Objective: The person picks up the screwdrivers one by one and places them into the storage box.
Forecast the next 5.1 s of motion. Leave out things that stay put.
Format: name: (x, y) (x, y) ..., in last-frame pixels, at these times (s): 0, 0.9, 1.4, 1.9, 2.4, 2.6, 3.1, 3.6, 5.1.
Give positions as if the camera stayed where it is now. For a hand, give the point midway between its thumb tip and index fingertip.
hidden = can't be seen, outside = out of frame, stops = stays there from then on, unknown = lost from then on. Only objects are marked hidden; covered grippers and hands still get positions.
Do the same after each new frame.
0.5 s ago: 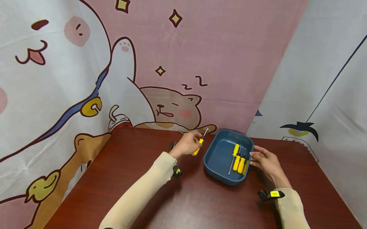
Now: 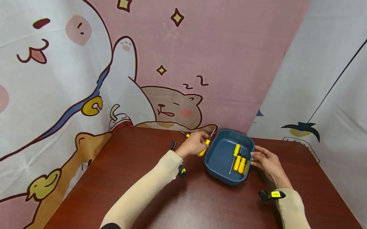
yellow-handled screwdriver: (207, 142) (217, 146) (220, 148) (225, 151) (225, 157) (225, 158) (227, 162) (229, 164) (231, 161)
left hand: (213, 142) (222, 147) (225, 148) (231, 152) (232, 157) (232, 157) (234, 160) (235, 162) (241, 152)

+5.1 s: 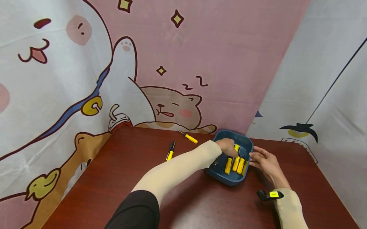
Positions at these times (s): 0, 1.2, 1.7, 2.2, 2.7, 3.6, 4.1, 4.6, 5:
left hand: (240, 152) (240, 140) (231, 137) (219, 134) (206, 130) (184, 134) (177, 141) (177, 144) (177, 144)

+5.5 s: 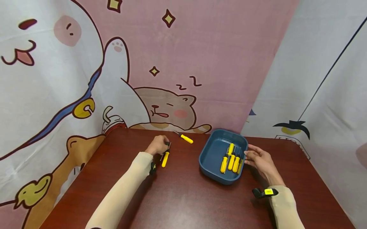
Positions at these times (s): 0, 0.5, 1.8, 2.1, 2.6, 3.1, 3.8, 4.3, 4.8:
black-handled screwdriver: (163, 152) (163, 149) (182, 144) (186, 143) (196, 143) (205, 145) (213, 148) (214, 149) (218, 150)
left hand: (172, 145) (171, 142) (191, 136) (196, 135) (206, 135) (215, 138) (223, 142) (225, 143) (228, 145)

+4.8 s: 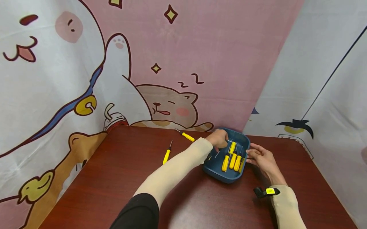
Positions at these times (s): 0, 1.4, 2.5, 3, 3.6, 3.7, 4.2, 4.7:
left hand: (230, 144) (233, 144) (243, 139) (246, 139) unknown

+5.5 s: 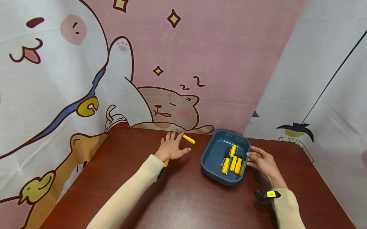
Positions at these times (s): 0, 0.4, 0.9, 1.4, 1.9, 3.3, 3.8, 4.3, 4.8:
yellow-handled screwdriver: (167, 162) (167, 162) (169, 153) (168, 153) (168, 153) (184, 149) (192, 146) (202, 145) (211, 145)
left hand: (191, 140) (184, 145) (176, 151) (172, 155) (172, 156) (189, 149) (198, 147) (207, 146) (215, 146)

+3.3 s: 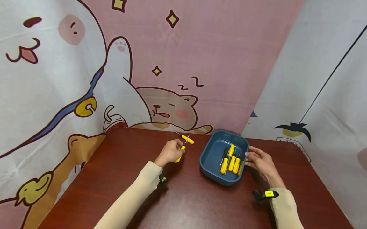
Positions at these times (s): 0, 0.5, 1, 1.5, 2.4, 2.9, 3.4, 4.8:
yellow-handled screwdriver: (183, 148) (190, 146) (200, 145) (208, 145) (220, 145) (222, 148) (220, 150) (220, 158)
left hand: (188, 149) (196, 147) (205, 146) (214, 146) (226, 148) (227, 149) (227, 149) (226, 157)

